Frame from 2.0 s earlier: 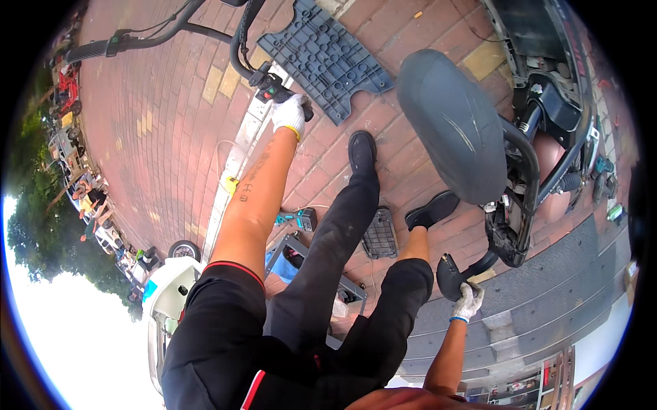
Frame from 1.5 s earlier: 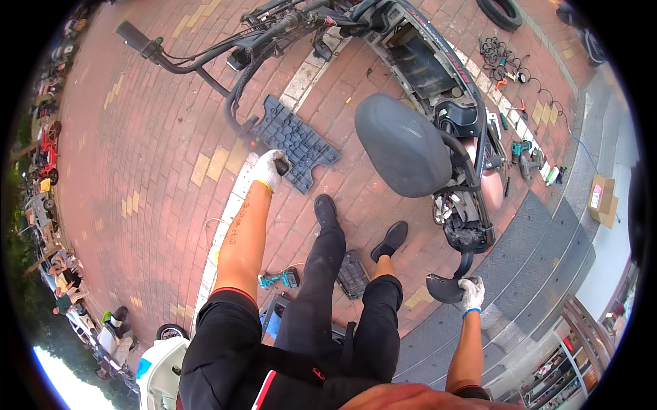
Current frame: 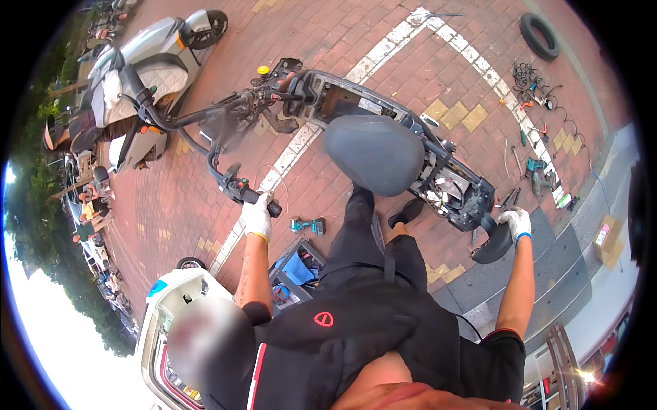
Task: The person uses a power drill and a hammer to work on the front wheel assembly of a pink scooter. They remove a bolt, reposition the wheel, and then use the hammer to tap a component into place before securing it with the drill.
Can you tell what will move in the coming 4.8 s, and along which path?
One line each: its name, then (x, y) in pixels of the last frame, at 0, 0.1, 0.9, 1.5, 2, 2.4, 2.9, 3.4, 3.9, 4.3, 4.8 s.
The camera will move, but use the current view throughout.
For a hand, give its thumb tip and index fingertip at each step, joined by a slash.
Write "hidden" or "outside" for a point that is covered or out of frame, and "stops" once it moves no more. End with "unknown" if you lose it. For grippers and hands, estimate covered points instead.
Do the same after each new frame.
pink and black scooter: (364, 128) (362, 126) (350, 137) (361, 141) (367, 135) (371, 139) (400, 165) (382, 176) (378, 143) (395, 125) (400, 117)
left hand: (267, 194)/(265, 194) (268, 194)/(266, 194) (261, 130)/(262, 135) (242, 117)/(245, 123) (244, 114)/(247, 120) (243, 114)/(252, 124) (397, 259)/(396, 255) (418, 266)/(417, 263) (454, 271)/(453, 270) (450, 276)/(448, 277) (465, 268)/(463, 269)
right hand: (502, 217)/(504, 212) (506, 215)/(507, 210) (524, 191)/(546, 182) (518, 190)/(539, 175) (519, 181)/(535, 167) (520, 183)/(537, 167) (512, 166)/(525, 148) (512, 134)/(513, 129) (514, 112)/(513, 107) (513, 87)/(513, 88) (506, 69)/(507, 74)

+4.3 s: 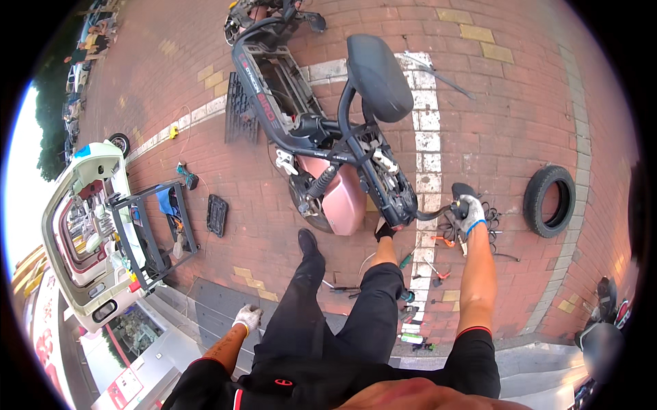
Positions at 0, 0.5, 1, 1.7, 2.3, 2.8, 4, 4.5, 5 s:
pink and black scooter: (323, 128) (336, 130) (355, 176) stops
short silver socket: hidden hidden hidden hidden (327, 195) (318, 186) hidden (332, 182) (337, 176)
left hand: (262, 308)/(260, 309) (280, 311)/(279, 313) (270, 282)/(268, 281) (284, 246)/(281, 235) (323, 189)/(315, 182) (325, 196)/(314, 188) (316, 191)/(317, 185) (325, 191)/(323, 178) (335, 176)/(336, 167)
right hand: (465, 196)/(464, 197) (472, 180)/(469, 186) (460, 251)/(458, 256) (376, 314)/(375, 314) (374, 327)/(372, 327) (364, 243)/(367, 238) (330, 169)/(336, 168) (382, 223)/(384, 218) (357, 264)/(358, 265)

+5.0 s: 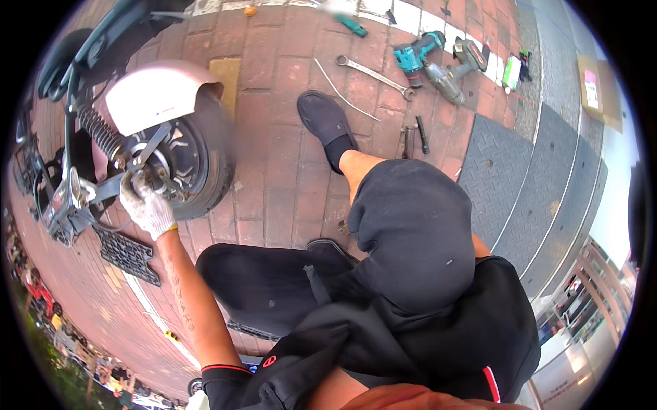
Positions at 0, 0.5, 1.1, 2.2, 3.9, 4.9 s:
hammer with blue-grey metal handle: hidden hidden (359, 223) (158, 125) (150, 260) (147, 228)
left hand: (135, 184)/(128, 181) (128, 184)/(126, 182) (148, 175)/(130, 176) (148, 178)/(131, 175) (136, 211)/(136, 205) (141, 204)/(136, 200)
right hand: (357, 147)/(363, 145) (323, 128)/(330, 125) (329, 109)/(335, 104) (198, 88)/(206, 90) (200, 184)/(196, 166) (185, 191)/(187, 172)

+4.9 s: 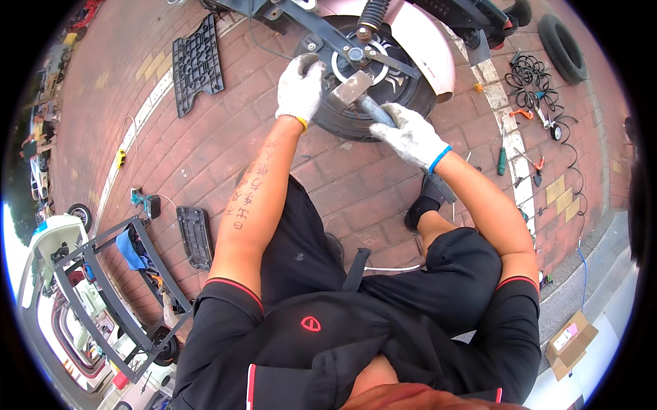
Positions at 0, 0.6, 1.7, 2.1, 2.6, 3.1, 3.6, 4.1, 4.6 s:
hammer with blue-grey metal handle: (374, 109) (420, 104) (366, 91) (384, 101) (412, 108) (422, 117) (417, 112) (393, 31) (376, 4)
left hand: (319, 67)/(314, 59) (330, 68)/(326, 58) (278, 66)/(275, 58) (301, 66)/(300, 59) (326, 68)/(325, 61) (365, 62)/(350, 47) (369, 62)/(347, 51) (369, 70)/(344, 65) (354, 73)/(337, 68)
right hand: (378, 122)/(383, 113) (401, 72)/(416, 83) (376, 106)/(380, 96) (380, 102)/(382, 96) (394, 78)/(402, 87) (408, 91)/(415, 101) (396, 91)/(405, 102) (348, 29)/(359, 35) (334, 10)/(345, 11)

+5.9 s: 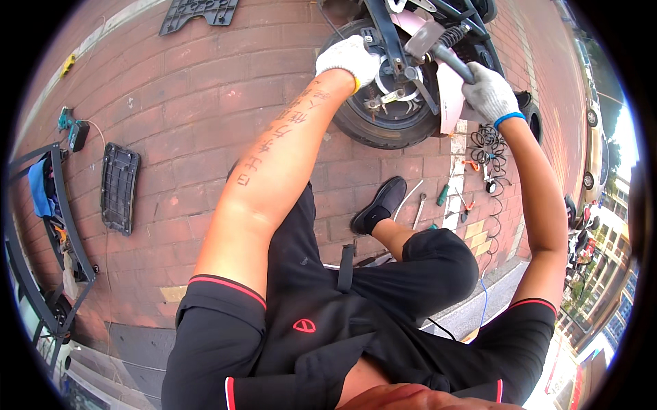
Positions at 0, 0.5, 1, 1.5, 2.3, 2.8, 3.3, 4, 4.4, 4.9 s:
hammer with blue-grey metal handle: (452, 61) (457, 129) (451, 134) (473, 167) (485, 172) (483, 170) (450, 203) (407, 228) stops
short silver socket: (411, 73) (411, 73) (411, 73) (412, 75) (423, 82) (242, 103) hidden hidden hidden hidden
left hand: (380, 59)/(363, 51) (360, 57)/(345, 52) (360, 62)/(349, 53) (401, 81)/(397, 59) (399, 80)/(399, 65) (246, 108)/(235, 106) (212, 164)/(204, 163) (213, 159)/(205, 157) (236, 141)/(227, 137) (388, 80)/(395, 57)
right hand: (467, 88)/(467, 83) (454, 108)/(447, 105) (437, 118)/(431, 118) (423, 149)/(422, 152) (435, 154)/(432, 158) (427, 164)/(426, 158) (407, 217)/(417, 209) (370, 237)/(374, 235) (357, 214)/(362, 212) (365, 236)/(370, 236)

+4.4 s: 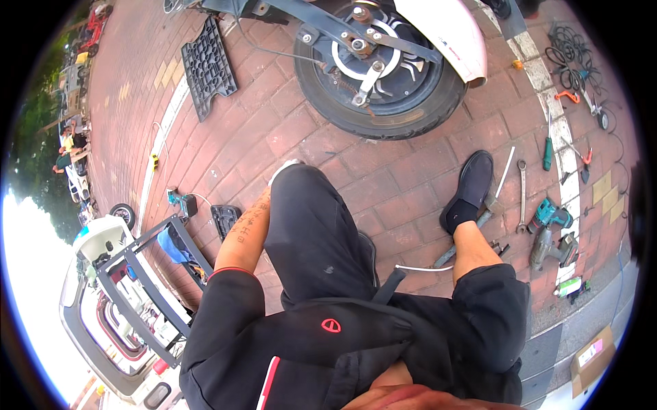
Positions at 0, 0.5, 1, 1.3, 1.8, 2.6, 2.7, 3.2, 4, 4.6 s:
long black socket: (503, 250) (503, 250) (503, 250) (503, 250) (499, 252) hidden hidden hidden hidden (516, 36)
grey cordless impact drill: (550, 249) (550, 249) (550, 249) (550, 249) (550, 249) (550, 249) (550, 249) (551, 257) (572, 257) (405, 180)
left hand: (303, 172)/(298, 169) (366, 58)/(347, 32) (379, 55)/(349, 27) (378, 51)/(346, 25) (361, 53)/(338, 35) (371, 61)/(340, 39) (374, 62)/(343, 39) (381, 59)/(355, 41) (476, 140)/(480, 69) (375, 232)/(413, 97)
right hand: (458, 204)/(465, 200) (472, 229)/(480, 226) (457, 243)/(466, 241) (471, 259)/(477, 259) (487, 253)/(491, 253) (531, 240)/(553, 235) (532, 239)/(552, 236) (552, 245)/(557, 244) unknown

